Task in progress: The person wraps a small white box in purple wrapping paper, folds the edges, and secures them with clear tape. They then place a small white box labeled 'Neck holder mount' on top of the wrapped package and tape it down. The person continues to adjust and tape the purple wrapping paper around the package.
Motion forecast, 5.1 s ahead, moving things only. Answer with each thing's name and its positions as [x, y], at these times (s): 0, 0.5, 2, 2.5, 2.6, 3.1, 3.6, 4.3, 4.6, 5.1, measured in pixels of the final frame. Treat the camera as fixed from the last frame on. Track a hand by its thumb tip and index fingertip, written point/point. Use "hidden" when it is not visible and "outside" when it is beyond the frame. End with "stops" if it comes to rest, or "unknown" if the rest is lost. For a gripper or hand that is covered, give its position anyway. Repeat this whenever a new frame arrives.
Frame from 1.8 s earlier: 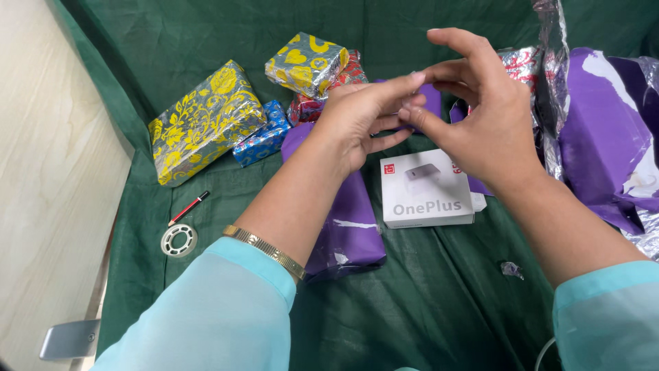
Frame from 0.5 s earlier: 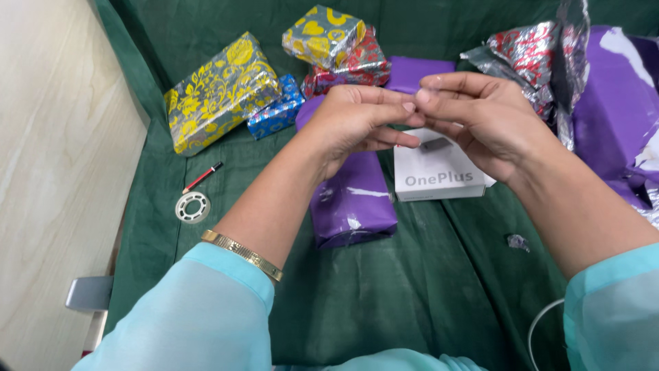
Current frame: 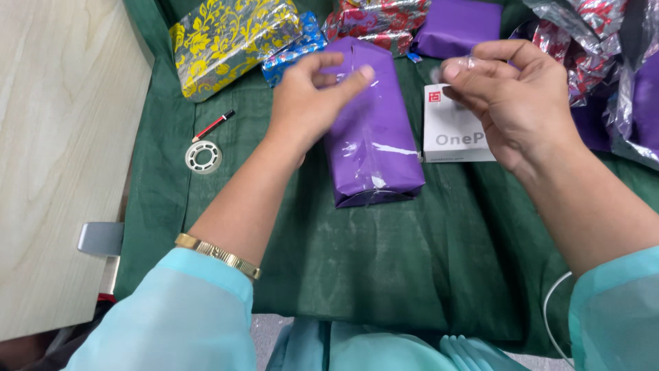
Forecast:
long purple wrapped package: [369, 124] [360, 101] [353, 100] [351, 100] [352, 101] [354, 104] [350, 102] [351, 105] [353, 114] [365, 137]
white OnePlus charger box: [465, 123] [465, 123] [465, 123] [465, 123] [465, 123] [465, 123] [465, 123] [465, 123] [500, 108] [514, 132]
piece of clear tape: [451, 68] [420, 117] [378, 159] hidden hidden hidden hidden hidden hidden hidden
left hand: [374, 73]/[340, 47] [373, 181]/[379, 134] [368, 169]/[367, 116] [366, 173]/[365, 116] [365, 176]/[365, 114] [365, 177]/[376, 98] [365, 176]/[371, 105] [406, 114]/[322, 51] [376, 157]/[332, 50] [307, 167]/[387, 103]
right hand: [460, 67]/[478, 49] [419, 126]/[434, 84] [380, 173]/[380, 154] [375, 155]/[374, 123] [377, 157]/[384, 100] [374, 123]/[390, 105] [378, 176]/[374, 134] [408, 158]/[404, 123] [446, 140]/[436, 131] [369, 123]/[390, 67]

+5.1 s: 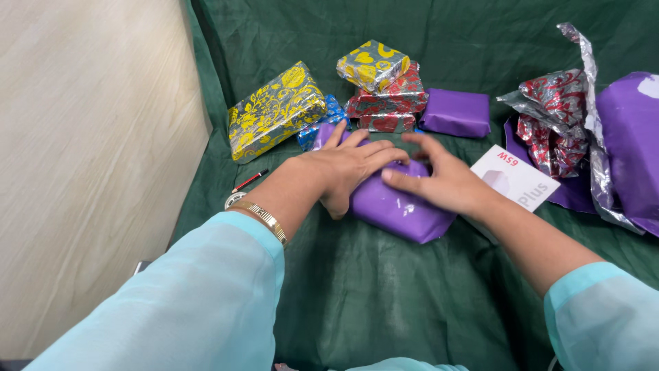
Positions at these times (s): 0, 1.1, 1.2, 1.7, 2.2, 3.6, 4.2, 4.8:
long purple wrapped package: [385, 185] [374, 171] [375, 169] [381, 169] [376, 170] [377, 162] [377, 156] [392, 132]
left hand: [334, 210]/[403, 161] [339, 217]/[372, 192] [342, 221]/[372, 197] [359, 229]/[372, 222] [366, 217]/[387, 205] [366, 205]/[372, 181] [363, 200]/[368, 194] [383, 102]/[374, 103]
right hand: [388, 176]/[405, 133] [384, 213]/[380, 184] [384, 219]/[380, 186] [398, 223]/[382, 192] [408, 212]/[388, 189] [395, 238]/[397, 215] [409, 228]/[400, 217] [431, 104]/[433, 105]

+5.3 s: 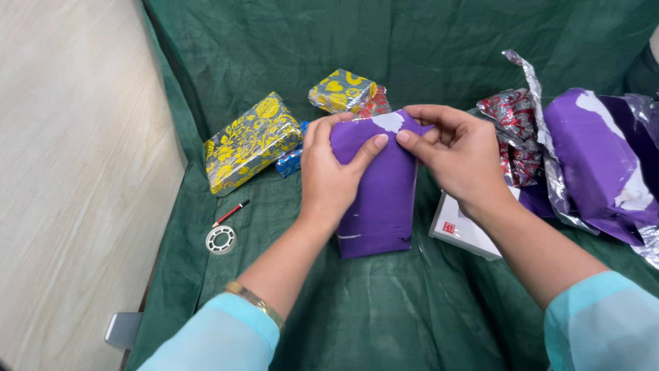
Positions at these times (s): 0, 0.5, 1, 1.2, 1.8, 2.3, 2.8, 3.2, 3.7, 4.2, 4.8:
long purple wrapped package: [377, 183] [380, 166] [380, 163] [378, 166] [378, 169] [381, 172] [382, 173] [380, 171] [384, 166] stops
left hand: [386, 140]/[349, 118] [371, 133]/[362, 126] [366, 127]/[366, 120] [366, 131]/[355, 107] [373, 153]/[357, 140] [372, 151]/[357, 143] [373, 144]/[359, 132] [370, 143]/[367, 128] [391, 175]/[359, 132] [385, 184]/[347, 119] [368, 139]/[358, 117]
right hand: [404, 136]/[407, 112] [414, 142]/[422, 128] [413, 133]/[419, 134] [409, 135]/[417, 132] [390, 184]/[385, 142] [397, 172]/[393, 150] [393, 161]/[392, 151] [392, 154]/[398, 122] [390, 174]/[399, 104] [393, 174]/[407, 116] [417, 133]/[420, 124]

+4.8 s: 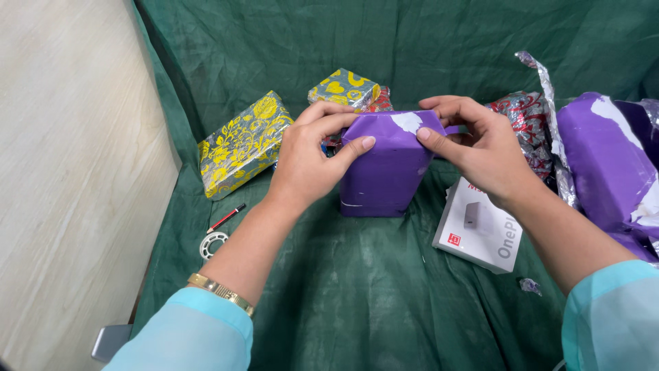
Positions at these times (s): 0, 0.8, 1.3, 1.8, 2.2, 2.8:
left hand: [371, 142]/[361, 118] [368, 122]/[358, 117] [366, 129]/[365, 117] [362, 125]/[363, 115] stops
right hand: [422, 135]/[425, 126] [421, 123]/[422, 121] [419, 124]/[434, 99] [497, 159]/[486, 156] [457, 257]/[475, 166] [473, 268]/[466, 173]

